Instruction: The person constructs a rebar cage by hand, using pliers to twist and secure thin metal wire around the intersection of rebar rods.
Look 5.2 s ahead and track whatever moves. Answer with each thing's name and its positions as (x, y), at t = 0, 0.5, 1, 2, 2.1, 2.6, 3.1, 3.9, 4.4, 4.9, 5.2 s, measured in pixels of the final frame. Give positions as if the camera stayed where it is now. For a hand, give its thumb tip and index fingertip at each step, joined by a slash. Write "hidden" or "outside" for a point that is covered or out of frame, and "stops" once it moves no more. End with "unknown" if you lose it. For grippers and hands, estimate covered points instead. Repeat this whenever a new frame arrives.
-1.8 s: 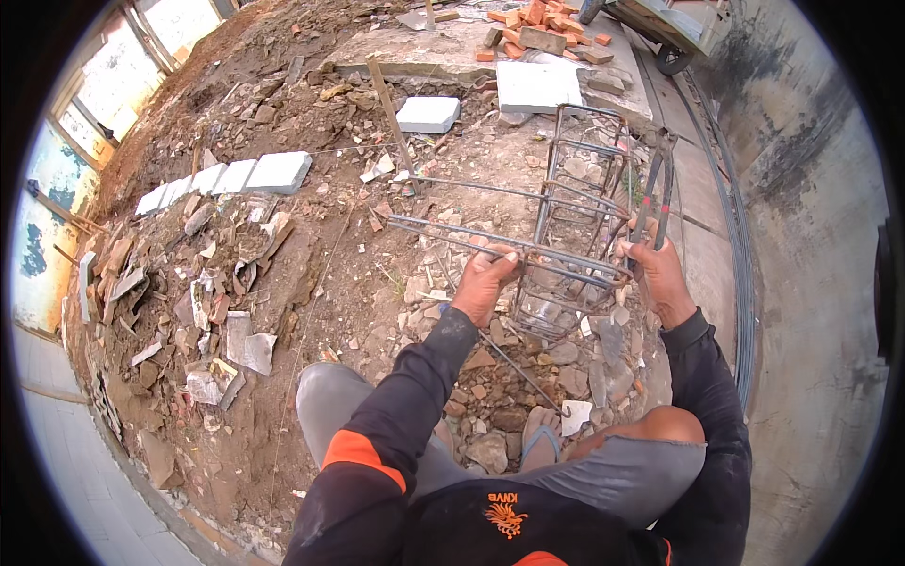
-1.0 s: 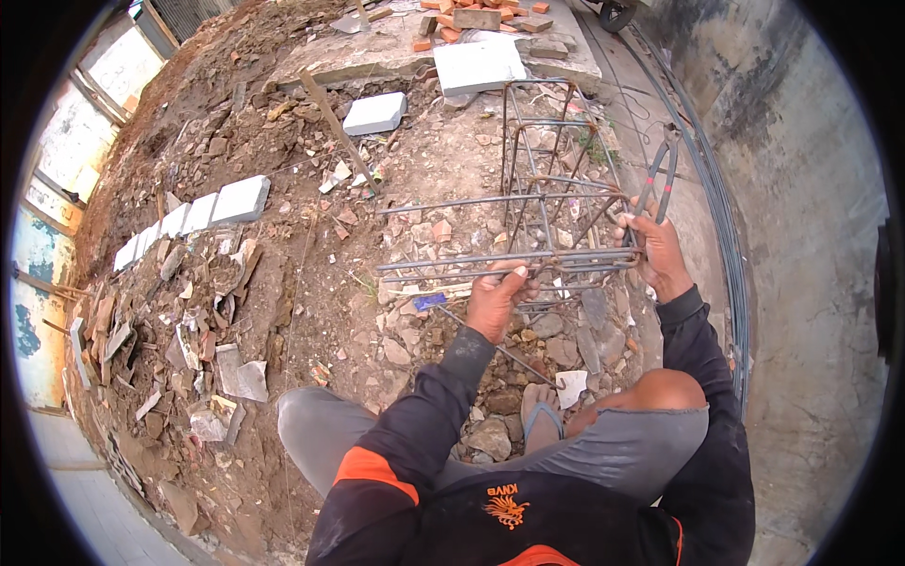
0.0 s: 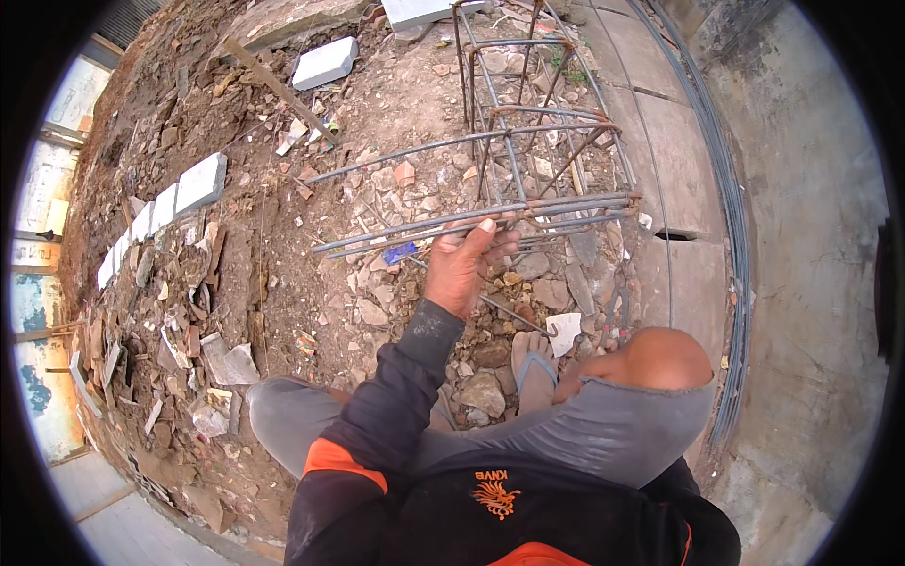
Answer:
steel rebar cage: (530, 141) (538, 145) (535, 140) (533, 138) (527, 140) (538, 130) (538, 132) (533, 138) (532, 136) (550, 139) (551, 143)
pliers with red-banded handles: (621, 253) (559, 316) (560, 300) (574, 328) stops
thin metal tie wire: hidden hidden hidden (536, 257) (521, 254) (510, 239) (516, 258) (503, 244) (506, 243) (512, 244) (511, 253)
left hand: (488, 224)/(494, 214) (489, 224)/(496, 214) (480, 227)/(488, 218) (481, 225)/(485, 224) (480, 224)/(482, 225) (485, 256)/(477, 217) (502, 262)/(493, 219) (492, 242)/(494, 212) (494, 245)/(488, 196) (497, 235)/(485, 184) (497, 237)/(486, 201)
right hand: (566, 387)/(555, 380) (565, 342)/(559, 336) (558, 306)/(569, 298) (551, 269)/(538, 261) (534, 261)/(538, 257) (526, 253)/(521, 237) (530, 267)/(530, 254) (506, 258)/(497, 268) (523, 242)/(499, 249) (527, 245)/(497, 249) (520, 248)/(494, 243)

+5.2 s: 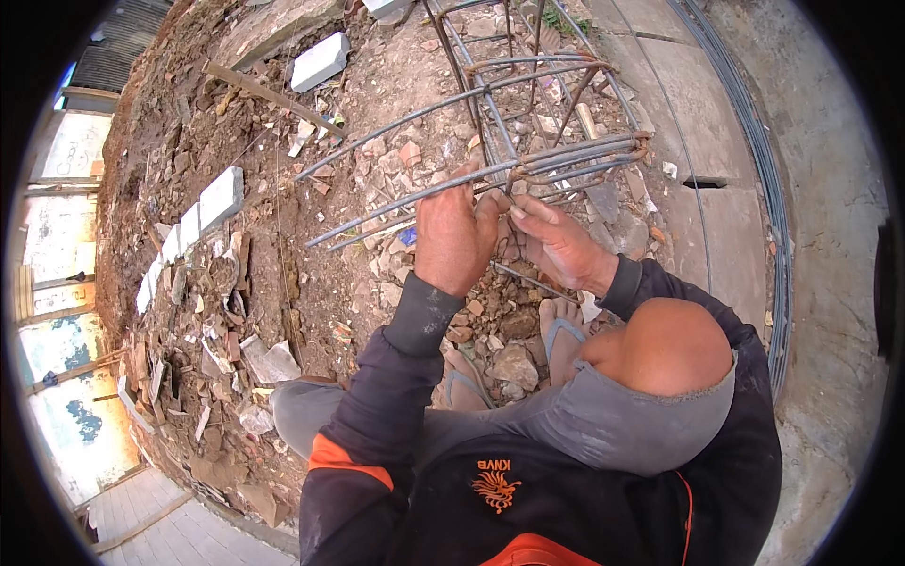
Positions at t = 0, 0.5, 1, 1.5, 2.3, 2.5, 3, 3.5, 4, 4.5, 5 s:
thin metal tie wire: (509, 215) (506, 195) (503, 200) (504, 199) (513, 192) (524, 186) (512, 193) (517, 191) (521, 187) (523, 187) (528, 184)
left hand: (490, 199)/(474, 165) (493, 185)/(485, 165) (487, 200)/(487, 186) (483, 202)/(480, 188) (495, 198)/(505, 175) (499, 194)/(511, 173) (502, 193)/(510, 177) (503, 191)/(507, 176) (498, 196)/(507, 182) (505, 195)/(508, 182) (517, 201)/(511, 178)
right hand: (518, 208)/(492, 206) (519, 206)/(498, 206) (519, 207)/(497, 211) (510, 210)/(493, 219) (527, 214)/(534, 209) (533, 215)/(528, 183) (534, 217)/(517, 202) (530, 221)/(531, 207) (551, 207)/(549, 194) (534, 209)/(534, 194) (544, 201)/(537, 194)

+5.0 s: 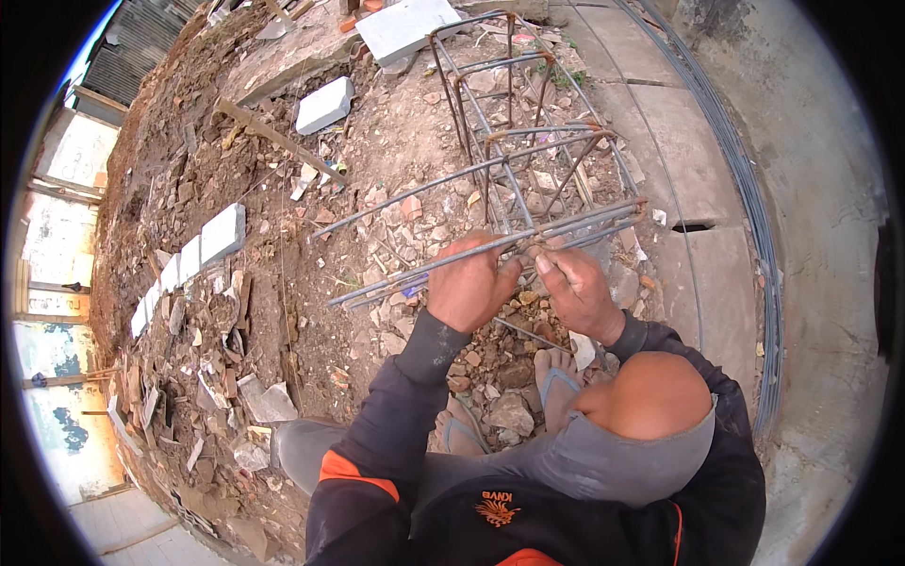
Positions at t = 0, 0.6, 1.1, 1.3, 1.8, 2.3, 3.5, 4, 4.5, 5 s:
left hand: (517, 263)/(512, 241) (524, 261)/(508, 248) (513, 263)/(502, 254) (516, 268)/(506, 248) (522, 265)/(502, 251) (520, 261)/(500, 249) (517, 266)/(504, 247) (507, 254)/(503, 254) (505, 243)/(499, 245) (513, 265)/(518, 250)
right hand: (542, 264)/(536, 257) (551, 269)/(542, 264) (547, 260)/(537, 272) (540, 253)/(528, 259) (531, 250)/(524, 254) (533, 246)/(538, 222) (541, 278)/(537, 254) (522, 277)/(518, 263) (531, 257)/(517, 254) (535, 266)/(531, 273)

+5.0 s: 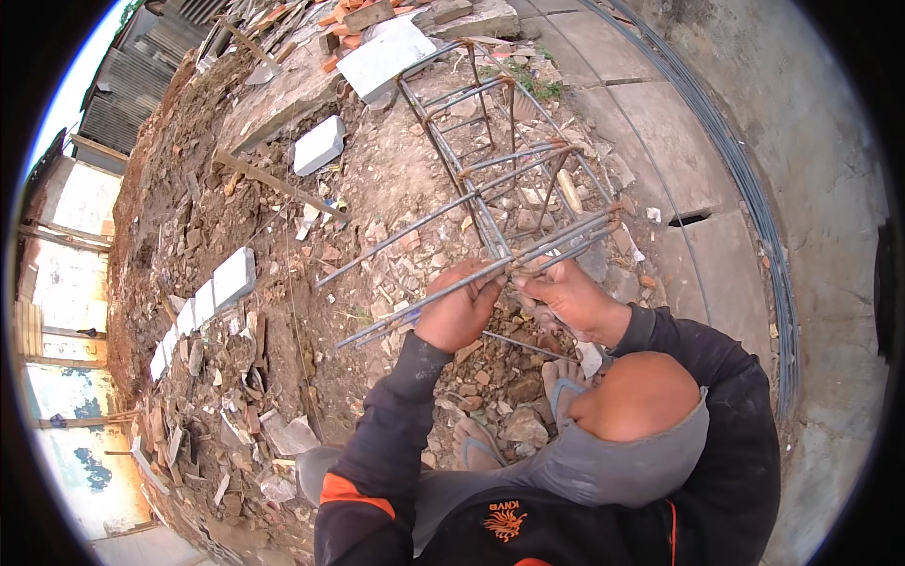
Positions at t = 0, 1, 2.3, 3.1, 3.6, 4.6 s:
steel rebar cage: (502, 181) (498, 176) (500, 156) (505, 160) (482, 158) (483, 152)
pliers with red-banded handles: (587, 322) (587, 322) (587, 322) (618, 318) (635, 231) (599, 237)
thin metal tie wire: (509, 275) (507, 287) (516, 230) (513, 233) (517, 232) (522, 229)
left hand: (499, 285)/(503, 270) (496, 278)/(503, 261) (512, 252)/(507, 233) (509, 246)/(505, 223) (509, 249)/(504, 229) (519, 249)/(509, 232)
right hand: (520, 284)/(517, 290) (519, 303)/(519, 325) (592, 338)/(601, 319) (613, 343)/(621, 335) (655, 262)/(643, 250) (622, 263)/(606, 251)

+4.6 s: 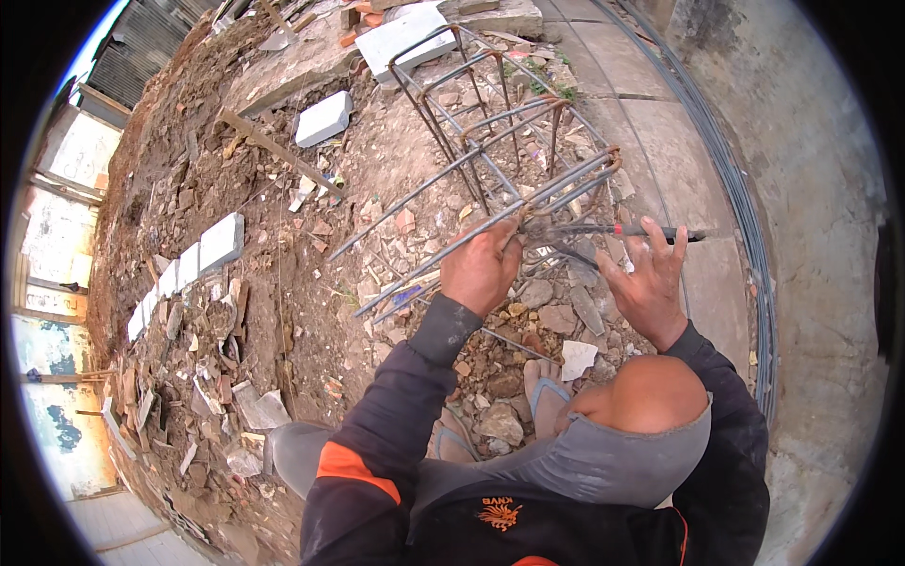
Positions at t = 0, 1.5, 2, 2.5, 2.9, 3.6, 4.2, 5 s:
pliers with red-banded handles: (601, 241) (585, 283) (587, 291) (569, 287) (564, 282) (574, 292) (597, 255) (592, 267)
right hand: (621, 269)/(606, 255) (606, 332)/(614, 278) (613, 295)/(592, 304) (591, 317)/(589, 300) (575, 321)/(579, 306) (589, 323)/(587, 311) (633, 279)/(634, 235) (618, 301)/(621, 280)

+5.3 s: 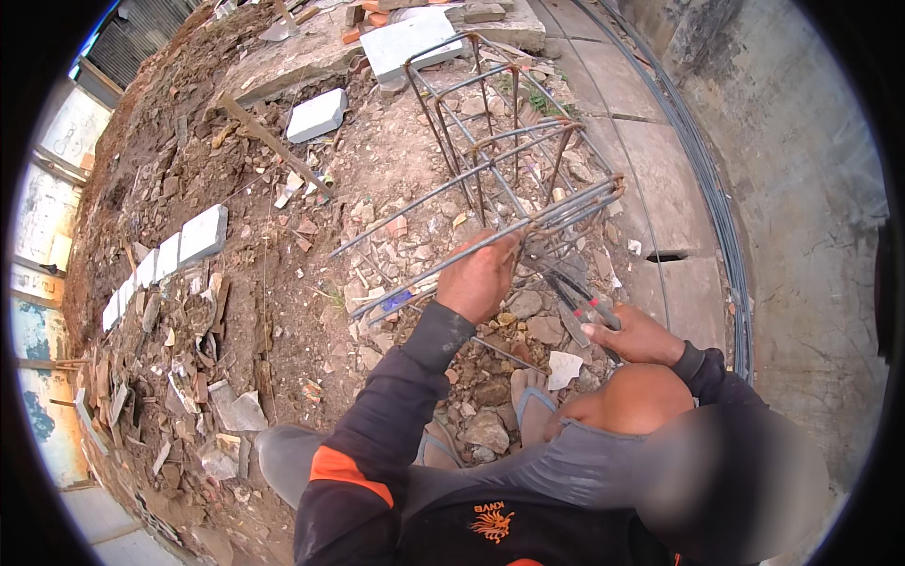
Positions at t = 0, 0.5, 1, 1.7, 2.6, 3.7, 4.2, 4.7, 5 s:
pliers with red-banded handles: (573, 293) (582, 305) (585, 313) (592, 292) (583, 298) (575, 307) (581, 315) (573, 314) (571, 314)
thin metal tie wire: (526, 241) (535, 252) (531, 266) (541, 245) (526, 263) (524, 264) (544, 254) (525, 252) (524, 253)
left hand: (510, 255)/(519, 236) (542, 297)/(533, 273) (581, 288)/(563, 287) (565, 244)/(581, 245) (565, 256)/(582, 266) (504, 299)/(510, 300) (562, 265)/(579, 268) (555, 270)/(572, 264) (550, 270)/(570, 264)
right hand: (589, 337)/(598, 348) (596, 355)/(595, 319) (597, 363)/(595, 329) (604, 341)/(606, 293) (607, 339)/(609, 298) (593, 348)/(591, 324) (595, 328)/(586, 335) (594, 330)/(578, 330) (595, 330)/(578, 332)

